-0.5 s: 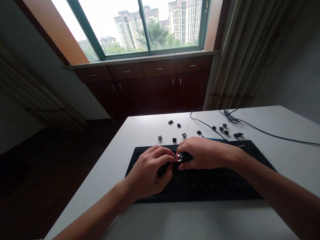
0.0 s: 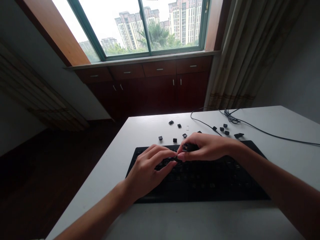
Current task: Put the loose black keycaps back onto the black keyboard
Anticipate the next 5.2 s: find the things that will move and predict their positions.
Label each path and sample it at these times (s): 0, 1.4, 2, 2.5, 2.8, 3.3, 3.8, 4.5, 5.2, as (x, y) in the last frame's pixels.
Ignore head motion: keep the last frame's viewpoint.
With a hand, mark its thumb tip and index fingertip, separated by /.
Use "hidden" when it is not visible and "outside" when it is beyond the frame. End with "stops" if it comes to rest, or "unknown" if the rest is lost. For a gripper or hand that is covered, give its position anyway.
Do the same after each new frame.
black keycap: (176, 158) (174, 151) (173, 154) (176, 157) (176, 158) (178, 162) hidden hidden (178, 162)
handful of black keycaps: (189, 147) (187, 143) (186, 146) (187, 151) (185, 156) stops
left hand: (174, 163)/(177, 156) (169, 156)/(171, 152) (171, 159)/(174, 152) (170, 158)/(175, 154) (169, 158)/(175, 157) (166, 167)/(180, 165) (166, 167)/(183, 164) (167, 168)/(182, 167) (166, 164)/(180, 163)
right hand: (181, 161)/(178, 158) (178, 156)/(173, 149) (179, 155)/(175, 152) (182, 160)/(179, 156) (181, 165)/(180, 161) (180, 167)/(182, 162) (180, 166)/(181, 161) (183, 165)/(183, 162) (181, 165)/(182, 159)

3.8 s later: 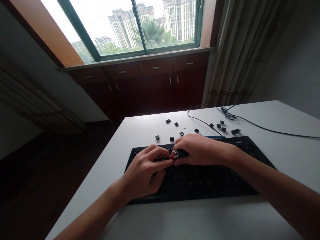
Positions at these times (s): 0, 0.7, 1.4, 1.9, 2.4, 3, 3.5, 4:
handful of black keycaps: (181, 154) (182, 155) (181, 154) (181, 151) (180, 153) (182, 153) (181, 153) (181, 136)
right hand: (176, 164)/(177, 160) (179, 163)/(179, 161) (177, 163)/(178, 158) (177, 165)/(183, 159) (177, 168)/(181, 160) (177, 164)/(180, 158) (177, 164)/(180, 159) (166, 143)/(177, 147)

